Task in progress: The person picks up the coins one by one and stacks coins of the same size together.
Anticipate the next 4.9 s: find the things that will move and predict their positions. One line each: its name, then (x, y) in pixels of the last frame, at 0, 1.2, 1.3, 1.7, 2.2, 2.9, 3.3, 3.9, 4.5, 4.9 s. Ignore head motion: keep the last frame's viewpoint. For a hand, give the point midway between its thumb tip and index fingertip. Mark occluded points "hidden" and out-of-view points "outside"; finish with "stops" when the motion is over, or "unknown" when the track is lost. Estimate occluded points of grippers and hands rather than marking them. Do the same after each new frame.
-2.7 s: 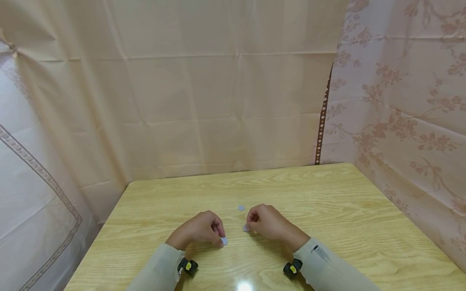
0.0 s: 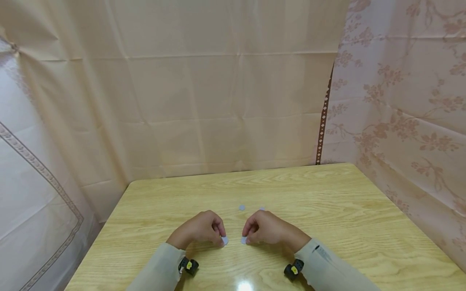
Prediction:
left hand: (223, 241) (224, 242) (224, 241) (225, 240) (227, 233) (236, 212) (240, 209) (243, 208) stops

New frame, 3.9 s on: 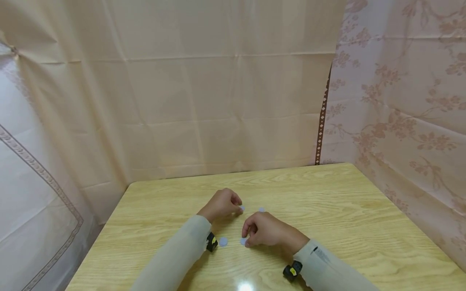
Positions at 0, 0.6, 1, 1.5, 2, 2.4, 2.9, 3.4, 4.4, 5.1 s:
medium silver coin: (242, 209) (243, 209) (242, 209) (242, 209) (243, 210) (244, 210) (242, 209) (241, 208) (239, 211) (238, 223)
left hand: (243, 208) (243, 210) (243, 210) (243, 210) (243, 210) (244, 210) (244, 209) (243, 207) (240, 210) (238, 222)

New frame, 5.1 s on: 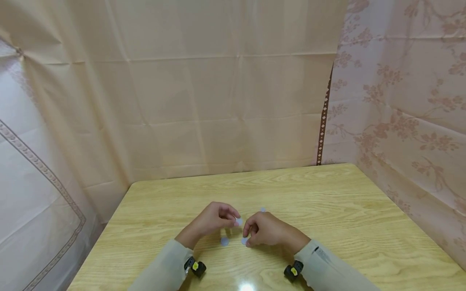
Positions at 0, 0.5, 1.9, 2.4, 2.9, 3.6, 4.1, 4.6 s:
medium silver coin: (240, 222) (240, 231) (242, 239) stops
left hand: (239, 221) (240, 231) (240, 238) (239, 240) (240, 242) (241, 241) (241, 240) (232, 231)

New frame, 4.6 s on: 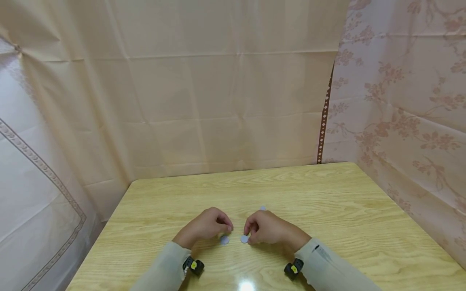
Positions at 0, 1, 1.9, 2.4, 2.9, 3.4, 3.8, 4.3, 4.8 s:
left hand: (232, 230) (229, 231) (245, 240) stops
right hand: (248, 239) (255, 234) (264, 216) (272, 210) (273, 215) (271, 222) stops

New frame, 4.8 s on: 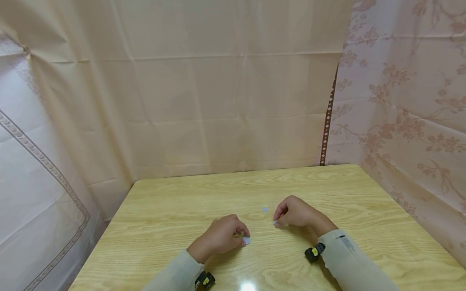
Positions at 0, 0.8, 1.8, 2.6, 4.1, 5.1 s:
small silver coin: (276, 223) (274, 219) (271, 223) (272, 234) stops
right hand: (276, 223) (274, 218) (271, 225) (272, 236) stops

